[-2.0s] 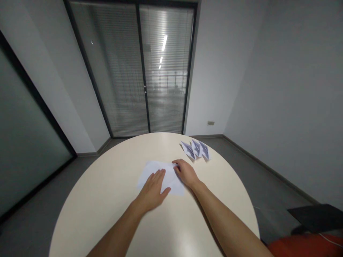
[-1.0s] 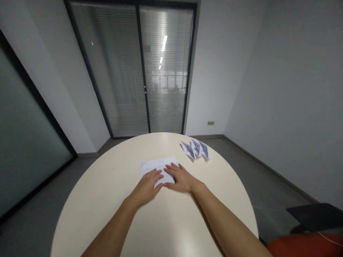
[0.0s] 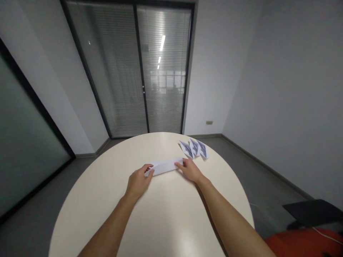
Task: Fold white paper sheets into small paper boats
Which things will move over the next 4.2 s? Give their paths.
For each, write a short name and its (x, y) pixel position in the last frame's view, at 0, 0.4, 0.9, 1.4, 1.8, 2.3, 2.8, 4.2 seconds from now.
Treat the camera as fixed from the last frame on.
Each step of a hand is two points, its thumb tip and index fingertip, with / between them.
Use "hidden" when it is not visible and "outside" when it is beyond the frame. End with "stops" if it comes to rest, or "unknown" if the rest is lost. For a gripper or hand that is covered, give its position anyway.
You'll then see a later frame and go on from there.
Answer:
white paper sheet: (164, 167) (162, 165) (164, 179) (168, 183) (172, 188) (170, 182) (167, 177) (162, 172)
left hand: (152, 170)/(153, 167) (148, 163)/(146, 162) (147, 166)/(148, 162) (162, 184)/(167, 178) (163, 184)/(167, 175) (160, 181)/(162, 172) (160, 179)/(159, 170) (158, 178)/(159, 170)
right hand: (175, 163)/(178, 168) (178, 159)/(177, 157) (177, 160)/(175, 156) (171, 169)/(168, 163) (172, 178)/(163, 171) (175, 168)/(174, 161) (162, 184)/(163, 169) (167, 178)/(162, 171)

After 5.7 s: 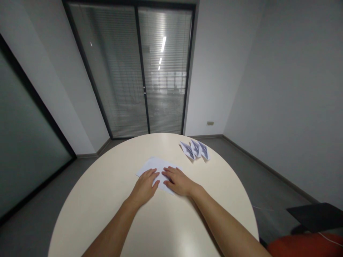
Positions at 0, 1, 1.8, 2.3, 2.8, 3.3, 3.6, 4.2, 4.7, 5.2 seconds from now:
left hand: (158, 180)/(159, 173) (159, 181)/(160, 173) (157, 180)/(160, 174) (163, 190)/(162, 176) (163, 189)/(162, 177) (160, 181)/(159, 178) (157, 178)/(160, 177) (156, 177)/(158, 178) (157, 180)/(160, 175) (159, 181)/(161, 176)
right hand: (165, 182)/(161, 173) (165, 183)/(162, 172) (165, 187)/(163, 173) (170, 178)/(164, 172) (170, 184)/(166, 183) (170, 185)/(169, 187) (169, 173)/(171, 178) (170, 170)/(170, 169) (173, 170)/(168, 167) (167, 176)/(163, 176)

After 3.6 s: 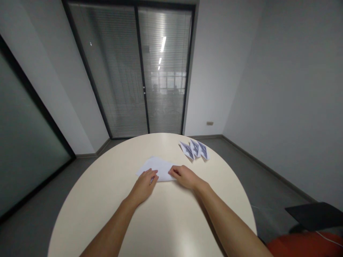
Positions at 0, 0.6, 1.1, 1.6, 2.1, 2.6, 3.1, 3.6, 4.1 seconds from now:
left hand: (157, 177)/(160, 176) (156, 177)/(158, 178) (157, 179)/(161, 174) (159, 180)/(161, 176) (161, 182)/(163, 176) (161, 184)/(165, 178) (162, 185)/(165, 176) (162, 184)/(166, 176) (163, 187)/(167, 178)
right hand: (169, 172)/(171, 178) (170, 170)/(170, 168) (173, 170)/(168, 167) (167, 176)/(163, 176) (165, 177)/(161, 173) (165, 177)/(163, 171) (169, 174)/(169, 166) (168, 175)/(169, 166) (168, 177)/(169, 166)

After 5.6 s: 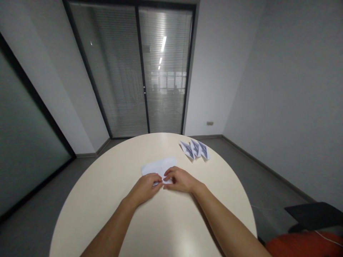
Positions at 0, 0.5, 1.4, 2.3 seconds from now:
left hand: (162, 183)/(164, 185) (158, 180)/(160, 179) (155, 174)/(155, 166) (161, 183)/(164, 179)
right hand: (165, 187)/(164, 182) (171, 181)/(169, 181) (170, 181)/(166, 177) (167, 183)/(164, 177)

